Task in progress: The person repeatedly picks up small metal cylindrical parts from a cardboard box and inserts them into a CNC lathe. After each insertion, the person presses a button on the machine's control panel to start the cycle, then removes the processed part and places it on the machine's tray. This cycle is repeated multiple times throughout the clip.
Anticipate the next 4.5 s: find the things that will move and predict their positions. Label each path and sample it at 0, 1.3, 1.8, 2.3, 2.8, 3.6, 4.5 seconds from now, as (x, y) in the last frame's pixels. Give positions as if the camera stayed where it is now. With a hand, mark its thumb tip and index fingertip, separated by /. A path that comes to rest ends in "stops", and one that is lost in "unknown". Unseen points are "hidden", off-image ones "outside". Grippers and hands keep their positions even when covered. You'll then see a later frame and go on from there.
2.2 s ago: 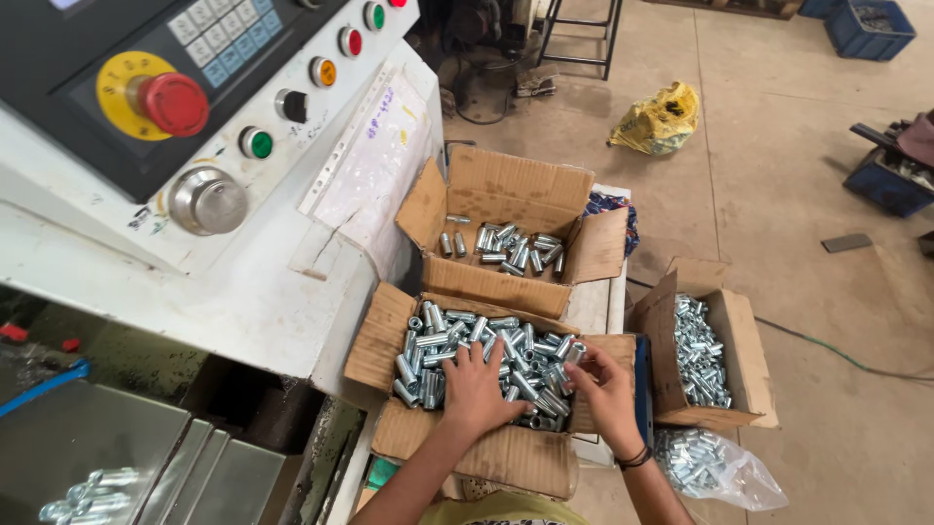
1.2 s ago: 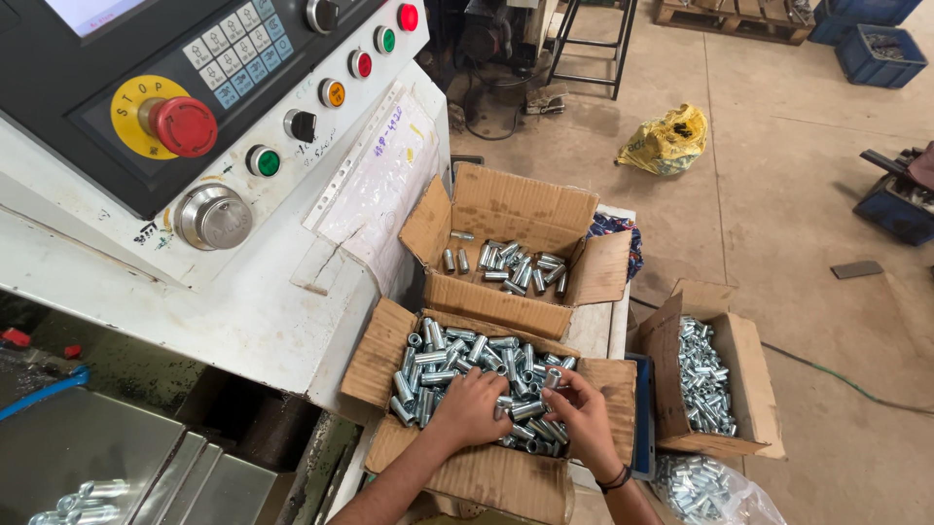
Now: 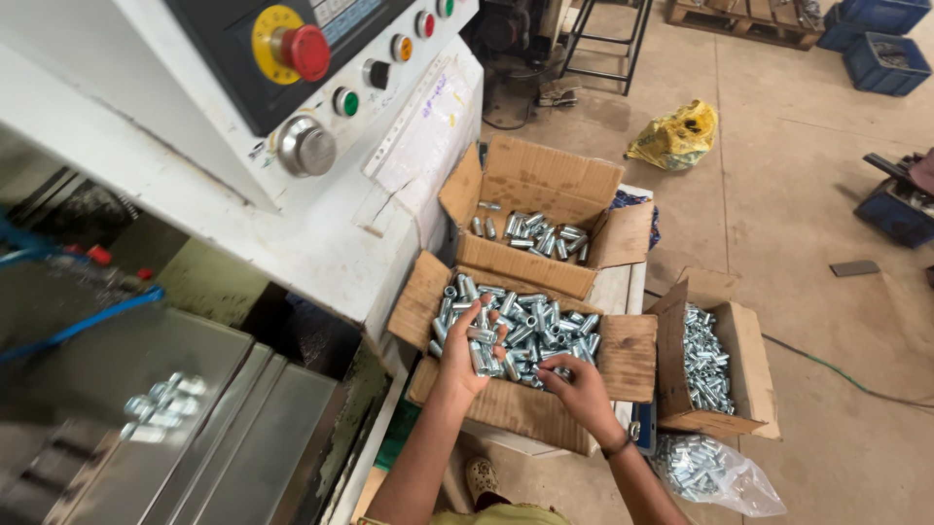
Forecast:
bunch of silver metal sleeves: (483, 341) outside outside outside outside outside outside
silver metal sleeve: (552, 375) outside outside outside outside outside outside
left hand: (475, 303)/(485, 300) outside outside outside outside outside outside
right hand: (541, 375)/(542, 367) outside outside outside outside outside outside

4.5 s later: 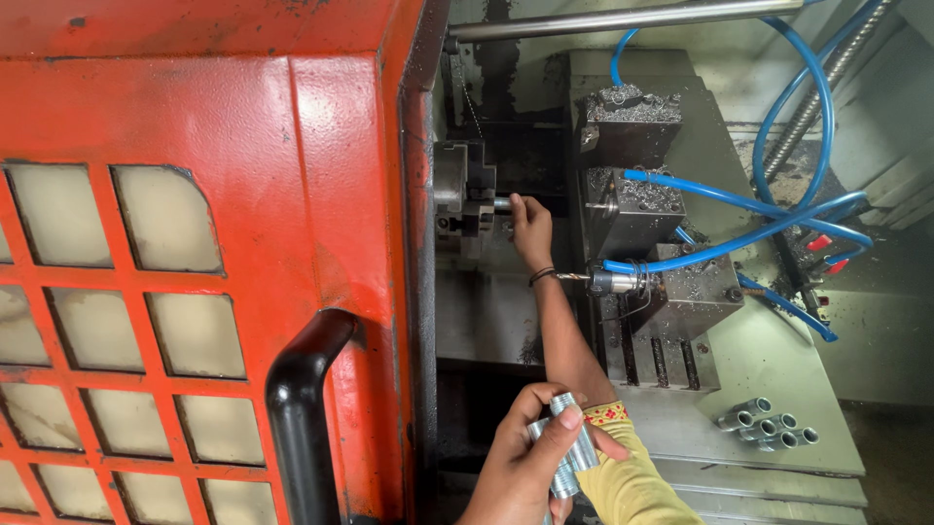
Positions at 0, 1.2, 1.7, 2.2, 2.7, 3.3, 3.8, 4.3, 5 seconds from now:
bunch of silver metal sleeves: (565, 443) (570, 448) (564, 447) (571, 451) (574, 451) (567, 446) (579, 449) (587, 453) (558, 446)
left hand: (571, 406)/(580, 410) (577, 410)/(584, 416) (571, 409)/(580, 413) (578, 411)/(585, 413) (585, 410)/(594, 415) (575, 411)/(582, 415) (589, 414)/(594, 416) (592, 425)/(600, 424) (561, 392)/(575, 389)
right hand: (514, 193)/(510, 210) (513, 188)/(508, 219) (514, 190)/(508, 219) (513, 193)/(508, 221) (511, 191)/(504, 216) (506, 192)/(504, 229) (505, 194)/(498, 219) (505, 191)/(504, 223) (538, 324)/(530, 333)

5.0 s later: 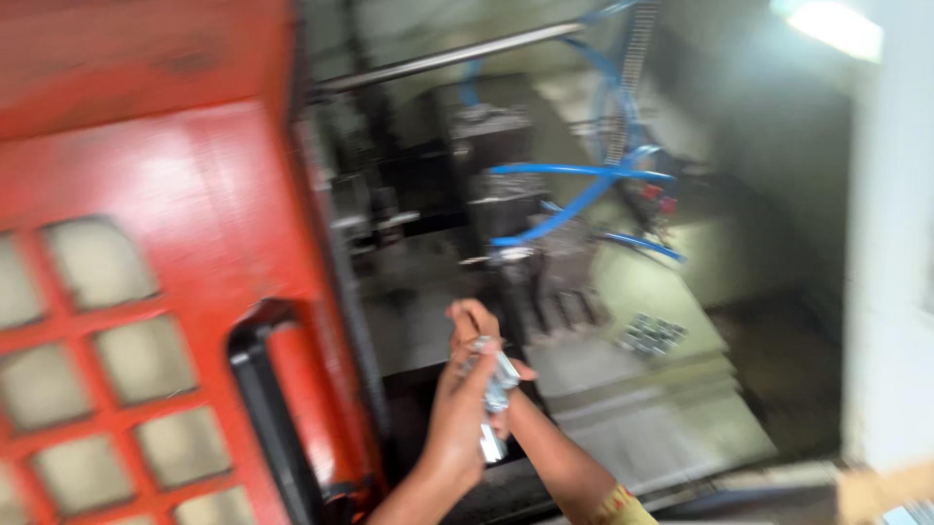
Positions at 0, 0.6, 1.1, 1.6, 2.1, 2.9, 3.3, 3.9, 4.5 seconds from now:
bunch of silver metal sleeves: (493, 397) (543, 427) (551, 412) (543, 453) (591, 435) (575, 411) (570, 404) (584, 387) (568, 377)
silver metal sleeve: hidden hidden (717, 428) outside hidden hidden hidden hidden hidden
silver metal sleeve: hidden hidden hidden hidden hidden (641, 405) (635, 377) (641, 392) (462, 402)
left hand: (483, 351)/(495, 348) (555, 368)/(567, 380) (584, 379)/(572, 383) (567, 407)/(575, 418) (619, 412)/(612, 411) (586, 373)/(591, 368) (598, 360)/(595, 388) (602, 360)/(594, 384) (586, 364)/(583, 359)
right hand: (460, 316)/(455, 327) outside (765, 449)/(751, 378) outside (654, 452)/(634, 410) (667, 416)/(648, 395) (664, 381)/(640, 370) (672, 390)/(646, 380) (474, 395)/(470, 385)

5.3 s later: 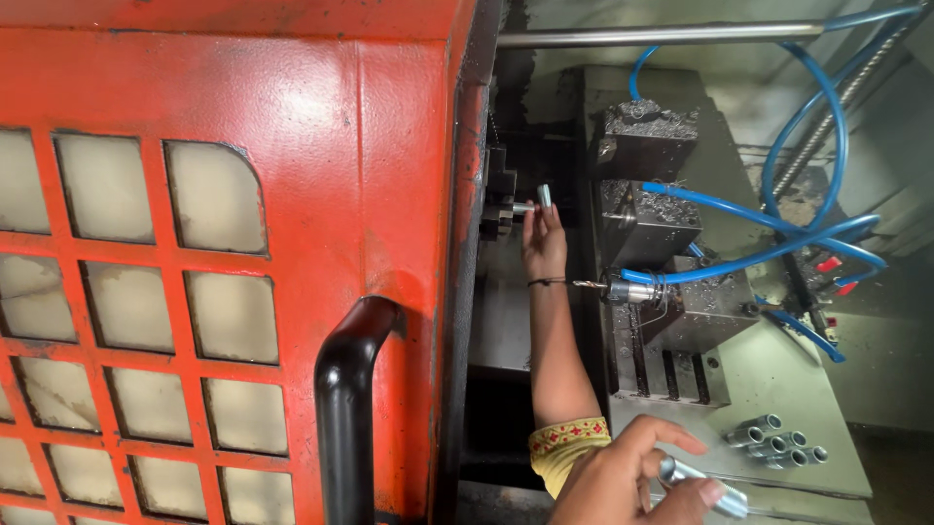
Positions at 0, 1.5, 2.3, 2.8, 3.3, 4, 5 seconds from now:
bunch of silver metal sleeves: (693, 489) (689, 492) (673, 465) (606, 491) (596, 497) (662, 500) (623, 492)
silver metal sleeve: (521, 209) hidden hidden outside outside hidden hidden
silver metal sleeve: (544, 197) (513, 210) (514, 201) stops
silver metal sleeve: hidden hidden hidden (646, 470) (641, 478) hidden (673, 446)
left hand: (710, 483)/(685, 449) (709, 493)/(686, 457) (686, 472)/(679, 442) (650, 462)/(651, 456) (647, 473)/(644, 464) (705, 524)/(693, 516) (683, 506)/(670, 477)
right hand: (549, 203)/(549, 194) (524, 205)/(519, 200) (531, 215)/(520, 212) outside outside outside/(670, 485) (680, 457)/(645, 437)

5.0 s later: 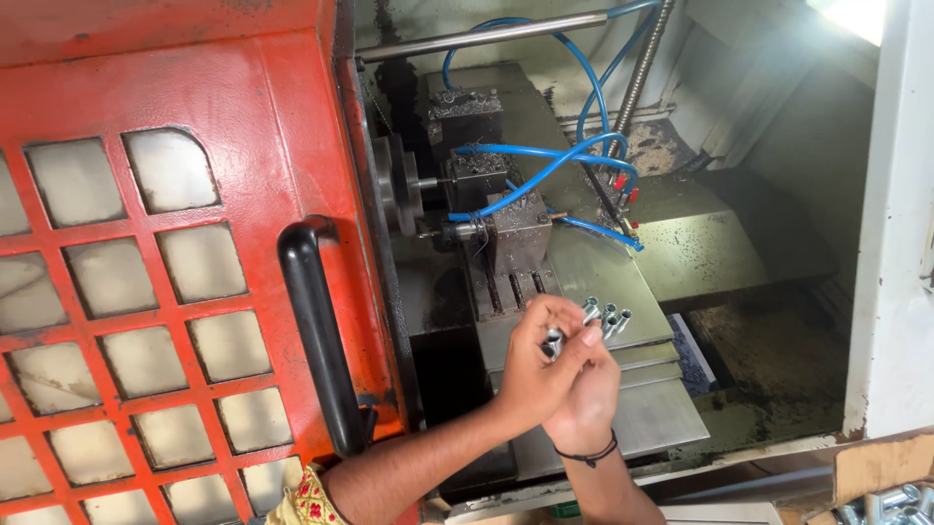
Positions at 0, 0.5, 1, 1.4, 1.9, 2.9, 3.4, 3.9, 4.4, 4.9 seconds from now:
bunch of silver metal sleeves: (553, 341) (526, 315) (508, 302) (515, 300) (528, 300) (535, 312) (533, 309) (542, 311) (562, 309) (525, 301)
silver metal sleeve: (587, 314) (583, 297) (596, 332) (607, 319) (534, 250) (446, 165) (429, 183) stops
left hand: (593, 333)/(580, 319) (545, 280)/(536, 261) (535, 265)/(533, 241) (543, 266)/(542, 243) (564, 275)/(559, 249) (569, 288)/(558, 269) (566, 283)/(560, 267) (574, 288)/(565, 271) (593, 291)/(581, 281) (560, 278)/(552, 263)
right hand: (595, 321)/(566, 312) (604, 302)/(581, 289) (610, 329)/(594, 326) (622, 312)/(606, 320) (537, 364)/(537, 354) (455, 168)/(449, 168) (438, 182)/(437, 175) (433, 180)/(429, 175) (431, 184)/(430, 176) (434, 202)/(448, 185)

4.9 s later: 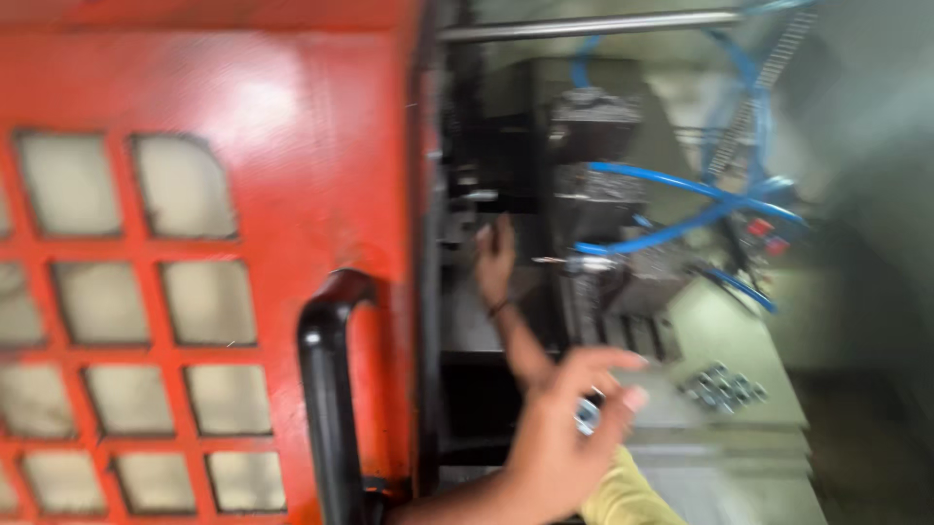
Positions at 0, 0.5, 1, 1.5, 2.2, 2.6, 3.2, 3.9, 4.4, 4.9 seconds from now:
bunch of silver metal sleeves: (587, 416) (568, 429) (571, 454) (601, 472) (597, 416) (589, 410) (604, 407) (593, 421) (607, 396) (644, 406)
silver metal sleeve: hidden hidden hidden hidden (673, 446) (705, 484) (711, 504) (704, 496) (691, 489) (532, 387)
left hand: (639, 398)/(631, 374) (612, 398)/(610, 372) (616, 427)/(619, 406) (627, 451)/(638, 418) (639, 397)/(644, 372) (635, 396)/(637, 382) (619, 388)/(621, 362) (587, 391)/(623, 384) (621, 387)/(616, 353) (665, 417)/(666, 381)
right hand: (485, 220)/(503, 201) outside outside outside/(827, 515) (684, 463)/(656, 418) (709, 497)/(702, 465) (720, 518)/(706, 481) (712, 507)/(699, 474) (702, 500)/(686, 468) (557, 390)/(544, 377)

